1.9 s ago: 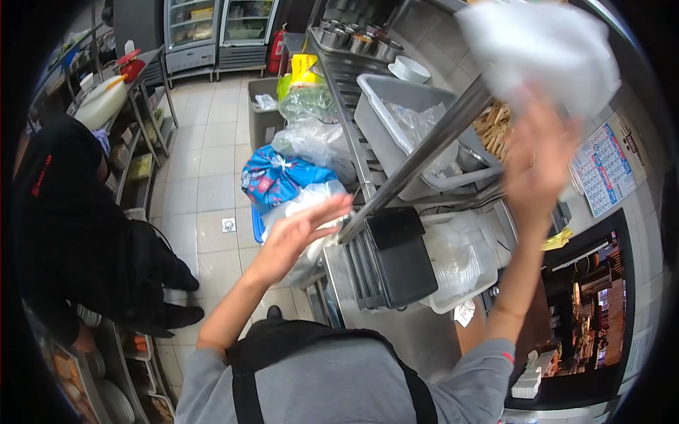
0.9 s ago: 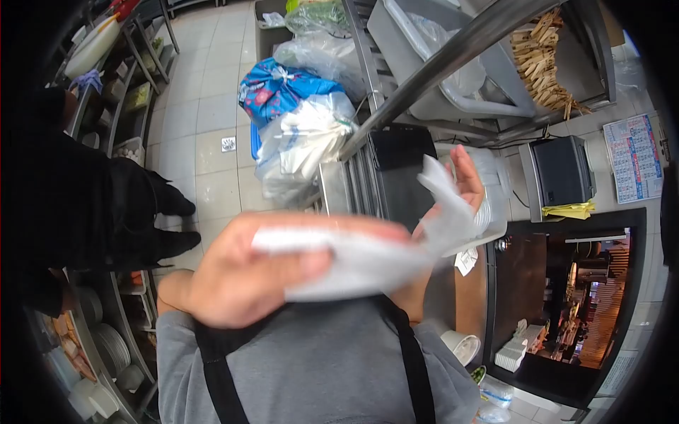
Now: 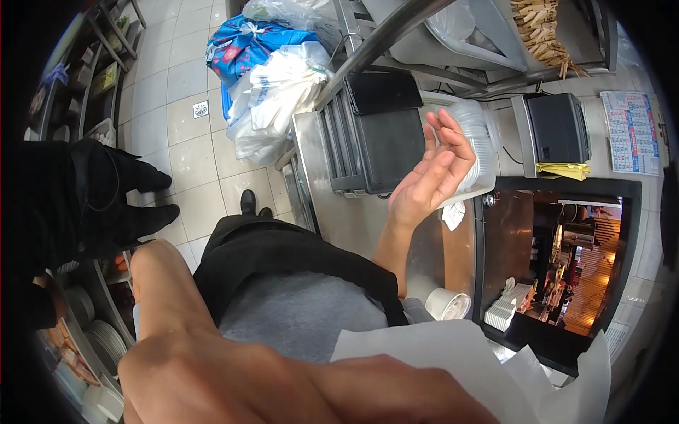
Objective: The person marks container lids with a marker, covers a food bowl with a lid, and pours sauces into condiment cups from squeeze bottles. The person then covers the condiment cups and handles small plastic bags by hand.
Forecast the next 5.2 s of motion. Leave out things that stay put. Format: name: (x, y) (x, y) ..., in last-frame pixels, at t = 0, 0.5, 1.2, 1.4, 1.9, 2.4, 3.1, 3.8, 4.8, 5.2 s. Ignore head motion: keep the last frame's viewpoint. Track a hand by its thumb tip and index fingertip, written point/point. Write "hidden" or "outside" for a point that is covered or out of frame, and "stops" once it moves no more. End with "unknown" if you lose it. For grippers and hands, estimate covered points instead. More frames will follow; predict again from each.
white paper towel: (467, 366) (550, 390) (325, 142) (317, 140) (325, 160) (350, 196) (355, 409) (437, 405) (430, 386) (316, 64)
left hand: outside outside (276, 85)/(299, 94) (277, 85)/(297, 93) (272, 136)/(283, 135) (254, 202)/(276, 111) unknown
right hand: (446, 151)/(446, 132) (443, 148)/(441, 132) (415, 129)/(350, 114) (360, 146)/(353, 114) (380, 170)/(371, 163) (456, 204)/(449, 161) (464, 389)/(463, 396) (457, 406)/outside (406, 293)/(302, 82) (377, 85)/(362, 37)

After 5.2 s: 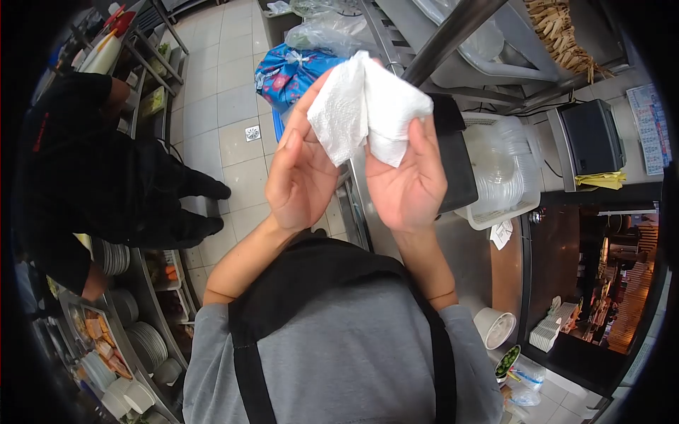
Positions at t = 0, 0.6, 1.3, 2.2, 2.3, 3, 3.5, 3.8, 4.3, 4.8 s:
white paper towel: (368, 108) (373, 174) (247, 274) (247, 15) (231, 47) hidden hidden hidden hidden hidden
left hand: (288, 125)/(327, 75) (359, 151)/(368, 128) (274, 384)/(346, 391) (235, 16)/(247, 17) (220, 40)/(225, 45) outside/(254, 3) (276, 106)/(273, 107) (318, 129)/(323, 126) (317, 255)/(322, 251) (379, 354)/(383, 350)
right hand: (420, 125)/(403, 80) (472, 184)/(451, 170) (462, 179)/(446, 170) (239, 29)/(239, 22) (239, 39)/(239, 30) (290, 76)/(296, 68) (300, 113)/(308, 110) (305, 177)/(314, 179) (311, 325)/(312, 330) (301, 356)/(305, 353)

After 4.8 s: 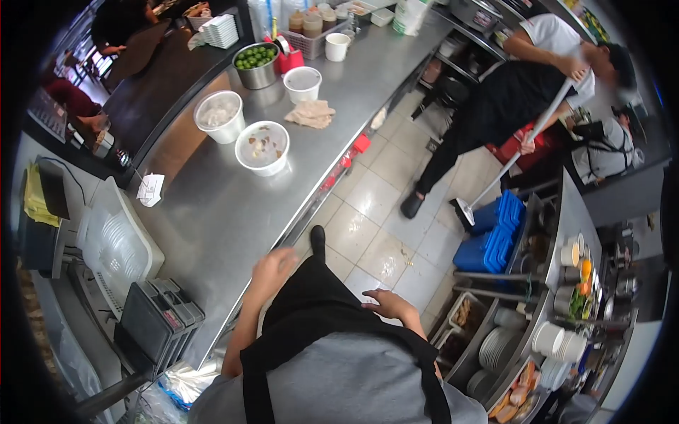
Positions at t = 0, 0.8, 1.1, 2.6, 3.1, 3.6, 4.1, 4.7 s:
large lidded white soup bowl: (262, 148) (270, 140) (283, 122) (287, 112) stops
brown wiping cloth: (310, 113) (346, 92) (344, 76) (352, 31) stops
yellow marker: (274, 29) (274, 29) (274, 29) (265, 129) (320, 97) (334, 82) (334, 80) (328, 79)
black marker cap: hidden hidden hidden (293, 97) (324, 81) (335, 69) (333, 67) (332, 63)
left hand: (294, 260)/(292, 251) (241, 139)/(246, 133) (255, 121)/(259, 119) (291, 91)/(297, 90) (331, 78)/(320, 81) (340, 66)/(347, 81) (342, 66)/(332, 78) (335, 63)/(345, 75)
right hand: (362, 305)/(363, 294) (351, 102)/(338, 97) (348, 81)/(340, 79) (339, 79)/(334, 97) (312, 40)/(314, 56) (321, 39)/(338, 48) (319, 38)/(335, 46) (314, 35)/(331, 43)

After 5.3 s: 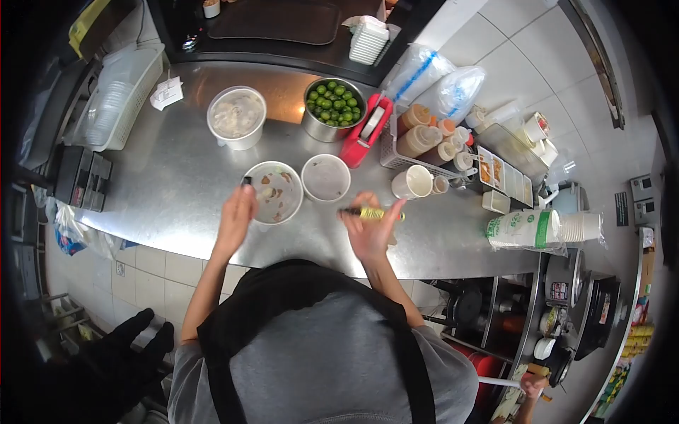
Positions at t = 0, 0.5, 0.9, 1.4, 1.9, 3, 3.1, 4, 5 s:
yellow marker: (372, 214) (306, 205) (292, 194) (281, 202) (280, 201) (287, 195) stops
black marker cap: (247, 183) (244, 155) (232, 188) stops
left hand: (247, 189)/(251, 203) (258, 163)/(253, 162) (251, 191)/(243, 191) stops
right hand: (407, 200)/(362, 203) (336, 188)/(292, 191) (259, 202)/(267, 199) (260, 210)/(271, 211) (260, 209)/(271, 212) (263, 204)/(276, 204) (263, 204)/(276, 206) (268, 201)/(280, 203) (272, 200)/(282, 201)

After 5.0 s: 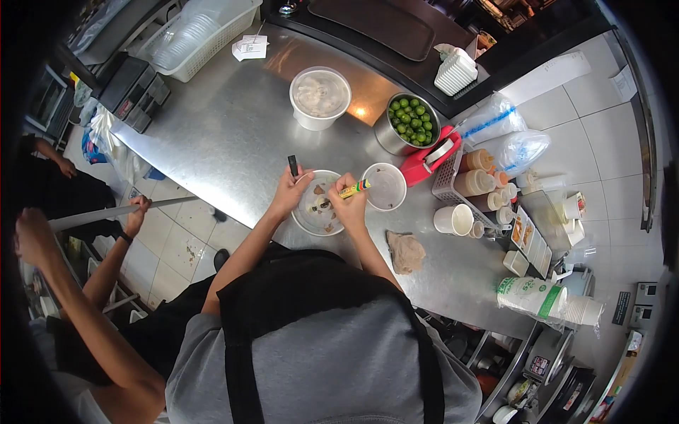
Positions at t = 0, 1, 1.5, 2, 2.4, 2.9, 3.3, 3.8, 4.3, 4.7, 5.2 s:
yellow marker: (352, 190) (454, 226) (435, 217) (420, 219) (412, 209) (396, 201) (397, 199) (398, 200) (408, 197) stops
black marker cap: (293, 165) (384, 223) (366, 231) (357, 233) stops
left hand: (312, 174)/(303, 174) (371, 220)/(377, 215) (357, 227)/(361, 222) (347, 227)/(353, 222) (342, 228)/(356, 217) (349, 225)/(361, 213) stops
right hand: (332, 189)/(341, 194) (458, 205)/(460, 205) (436, 199)/(430, 197) (418, 203)/(412, 201) (391, 195)/(399, 198) (375, 195)/(386, 202) (379, 193)/(388, 202) (380, 193)/(388, 201) (388, 191)/(396, 199) stops

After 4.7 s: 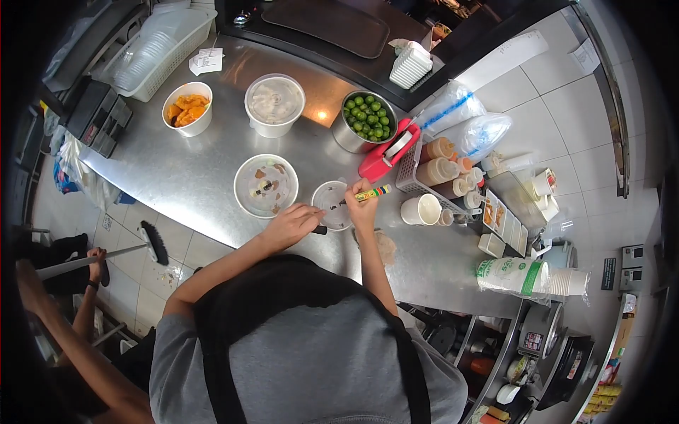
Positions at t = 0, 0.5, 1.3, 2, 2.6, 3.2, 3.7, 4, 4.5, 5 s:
yellow marker: (367, 195) (369, 194) (397, 195) (360, 171) (352, 207) (391, 163) (412, 138) (422, 127) stops
black marker cap: (320, 229) (321, 229) (234, 116) (315, 164) (329, 231) hidden hidden hidden hidden hidden
white bowl of orange food: (188, 109) (188, 109) (188, 109) (188, 109) (188, 109) (188, 109) (188, 112) (183, 123) (254, 121) (450, 253)
left hand: (312, 227)/(323, 215) (312, 226)/(323, 214) (246, 129)/(237, 120) (311, 173)/(306, 162) (338, 241)/(327, 230) (186, 142)/(192, 135) (175, 132)/(181, 132) (166, 123)/(175, 120) (243, 148)/(255, 136) (437, 261)/(430, 250)
right hand: (348, 188)/(356, 196) (349, 189)/(357, 196) (378, 177)/(381, 182) (372, 148)/(358, 163) (404, 198)/(413, 187) (442, 113)/(450, 100) (428, 120)/(449, 107) (479, 212)/(507, 224) (498, 268)/(511, 299) (506, 282)/(521, 303)

